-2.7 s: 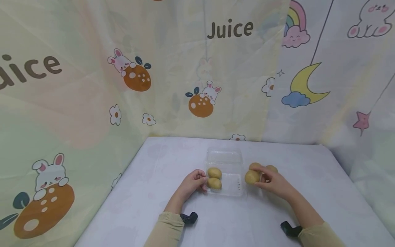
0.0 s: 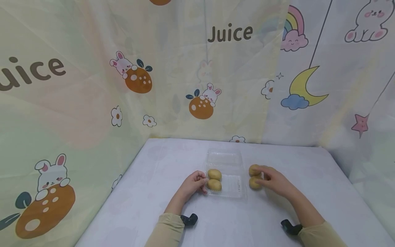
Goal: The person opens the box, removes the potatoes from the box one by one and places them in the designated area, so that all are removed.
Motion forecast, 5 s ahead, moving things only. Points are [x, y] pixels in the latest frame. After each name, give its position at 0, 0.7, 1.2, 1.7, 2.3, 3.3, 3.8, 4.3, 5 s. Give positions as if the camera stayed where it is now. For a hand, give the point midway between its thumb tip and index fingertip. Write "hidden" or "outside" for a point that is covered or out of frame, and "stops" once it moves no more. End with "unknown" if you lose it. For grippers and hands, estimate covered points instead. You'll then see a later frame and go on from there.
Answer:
oblong yellow potato: [214, 175] [214, 175] [214, 175] [214, 175] [215, 175] [217, 177] [218, 177] [221, 173] [234, 167]
right hand: [255, 176] [236, 170] [226, 168] [219, 171] [217, 174] [217, 178] [217, 177] [220, 174] [233, 168]

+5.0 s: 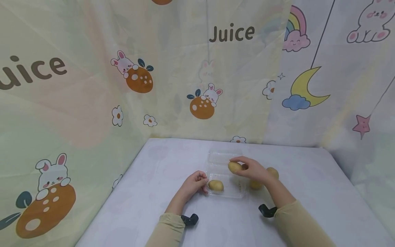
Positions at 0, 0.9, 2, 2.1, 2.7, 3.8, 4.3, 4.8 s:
oblong yellow potato: [235, 167] [269, 180] [274, 187] stops
right hand: [234, 168] [270, 178] [275, 187] [275, 187] [275, 187] [249, 176] [226, 177] [219, 179]

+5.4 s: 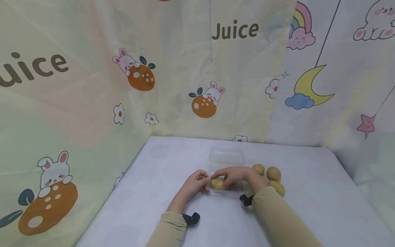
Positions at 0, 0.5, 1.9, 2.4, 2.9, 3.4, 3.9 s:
oval yellow potato: [217, 184] [217, 184] [222, 178] [234, 172] [255, 170] [280, 172] [291, 178]
right hand: [217, 185] [218, 186] [221, 179] [232, 172] [254, 169] [281, 171] [291, 176]

